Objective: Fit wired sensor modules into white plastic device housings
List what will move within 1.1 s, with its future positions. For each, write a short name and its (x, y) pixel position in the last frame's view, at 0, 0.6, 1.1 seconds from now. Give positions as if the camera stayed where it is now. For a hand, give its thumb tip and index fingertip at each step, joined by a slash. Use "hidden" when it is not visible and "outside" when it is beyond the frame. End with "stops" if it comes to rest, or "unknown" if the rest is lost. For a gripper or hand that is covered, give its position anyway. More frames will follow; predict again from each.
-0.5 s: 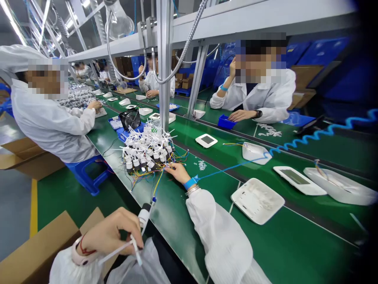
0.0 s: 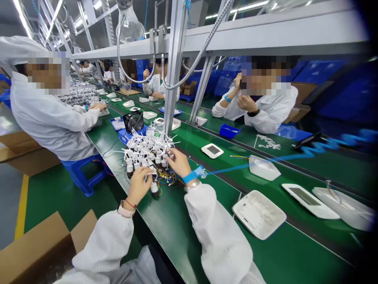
wired module with white tubes: (153, 181) (152, 177) (148, 188)
wired module with white tubes: (168, 156) (219, 146) (203, 201)
left hand: (153, 176)/(155, 172) (156, 179)/(158, 166) (220, 207)/(216, 198)
right hand: (169, 159)/(167, 152) (231, 139)/(238, 125) (217, 205)/(217, 199)

